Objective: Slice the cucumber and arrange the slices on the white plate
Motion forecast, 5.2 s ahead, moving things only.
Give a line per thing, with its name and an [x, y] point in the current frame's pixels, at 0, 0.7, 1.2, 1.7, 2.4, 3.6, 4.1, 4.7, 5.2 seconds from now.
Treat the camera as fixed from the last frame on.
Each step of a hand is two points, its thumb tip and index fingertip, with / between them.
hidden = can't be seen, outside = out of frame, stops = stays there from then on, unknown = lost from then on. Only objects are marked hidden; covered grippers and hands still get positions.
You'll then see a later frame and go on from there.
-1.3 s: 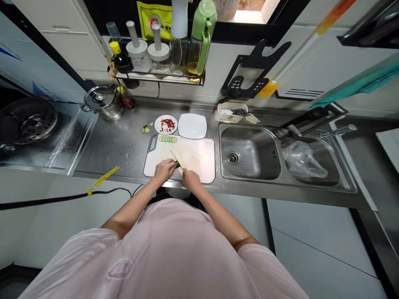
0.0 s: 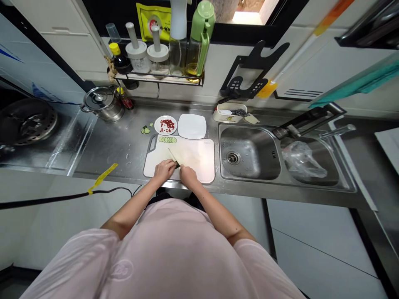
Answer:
kitchen knife: [176, 160] [178, 163] [176, 161] [178, 164] [176, 161] [186, 162] [188, 163] [189, 164] [194, 160]
round cucumber slice: hidden hidden hidden hidden hidden [189, 159] [187, 159] [183, 156] [176, 143]
left hand: [176, 166]/[177, 166] [176, 166]/[177, 166] [176, 166]/[177, 166] [176, 166]/[177, 166] [175, 166]/[177, 165] [169, 158]/[170, 159] [180, 157]/[180, 152] [185, 156]/[185, 155] [174, 142]/[174, 140]
right hand: [182, 170]/[181, 170] [184, 173]/[183, 174] [183, 170]/[182, 170] [185, 173]/[184, 174] [183, 170]/[182, 170] [193, 174]/[193, 166] [192, 174]/[194, 164] [193, 174]/[194, 165] [200, 171]/[201, 168]

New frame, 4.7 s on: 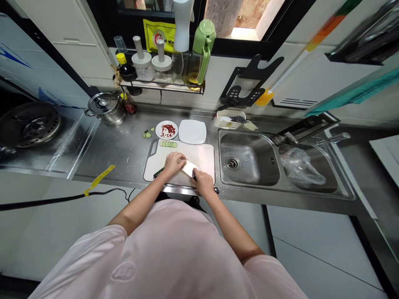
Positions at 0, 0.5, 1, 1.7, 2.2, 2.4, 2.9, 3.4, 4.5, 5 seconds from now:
kitchen knife: [190, 169] [194, 165] [194, 164] [192, 165] [190, 165] [191, 166] [190, 167] [190, 167] [181, 168] [180, 167]
dark green cucumber piece: [159, 173] [159, 173] [159, 173] [159, 173] [159, 173] [159, 173] [170, 166] [172, 166] [184, 166] [180, 166]
round cucumber slice: [184, 160] [177, 147] stops
left hand: [185, 160]/[185, 160] [174, 147]/[175, 145] [174, 145]/[175, 142] [172, 144]/[173, 142] [169, 154]/[168, 152] [168, 158]/[168, 156] [168, 162]/[167, 162] [170, 165]/[170, 164] [175, 170]/[178, 168] [175, 170]/[178, 168]
right hand: [193, 178]/[194, 170] [200, 176]/[201, 172] [200, 174]/[201, 173] [198, 175]/[200, 172] [197, 176]/[198, 172] [197, 177]/[197, 172] [197, 178]/[197, 174] [197, 177]/[197, 174] [189, 179]/[189, 180] [189, 179]/[188, 180]

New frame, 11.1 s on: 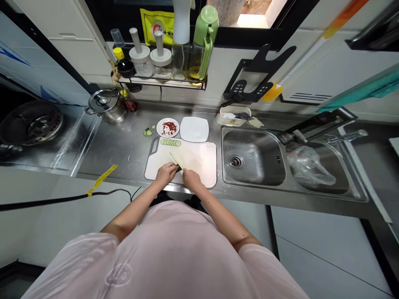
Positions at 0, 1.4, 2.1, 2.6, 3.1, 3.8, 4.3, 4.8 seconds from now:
kitchen knife: [178, 164] [178, 166] [176, 163] [183, 170] [177, 164] [181, 168] stops
right hand: [185, 174]/[183, 174] [186, 176]/[185, 176] [183, 172]/[183, 172] [190, 182]/[189, 182] [184, 174]/[184, 174] [189, 180]/[188, 180] stops

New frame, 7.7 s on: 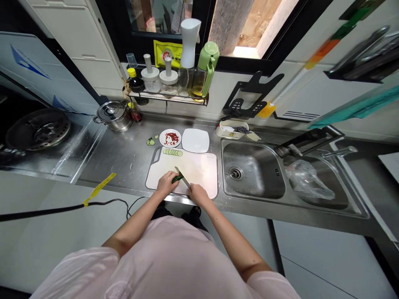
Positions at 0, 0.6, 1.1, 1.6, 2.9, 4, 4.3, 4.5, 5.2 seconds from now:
kitchen knife: [184, 179] [184, 179] [183, 178] [184, 178] [186, 174] [186, 172] [189, 177] [190, 178] [195, 178]
dark green cucumber piece: [176, 179] [175, 178] [175, 178] [175, 177] [144, 163] [142, 168] stops
round cucumber slice: hidden hidden hidden hidden hidden [187, 169] [187, 170] [186, 172] [177, 167]
left hand: [177, 181]/[179, 175] [176, 180]/[178, 175] [177, 180]/[178, 175] [176, 180]/[178, 174] [148, 162]/[145, 159] [158, 161]/[155, 155] [187, 172]/[187, 168] [188, 173]/[187, 170] [176, 166]/[175, 166]
right hand: [190, 188]/[190, 189] [190, 188]/[190, 190] [190, 188]/[190, 189] [190, 187]/[190, 189] [193, 184]/[193, 184] [194, 183]/[196, 174] [193, 185]/[194, 174] [193, 187]/[194, 175] [204, 189]/[205, 182]

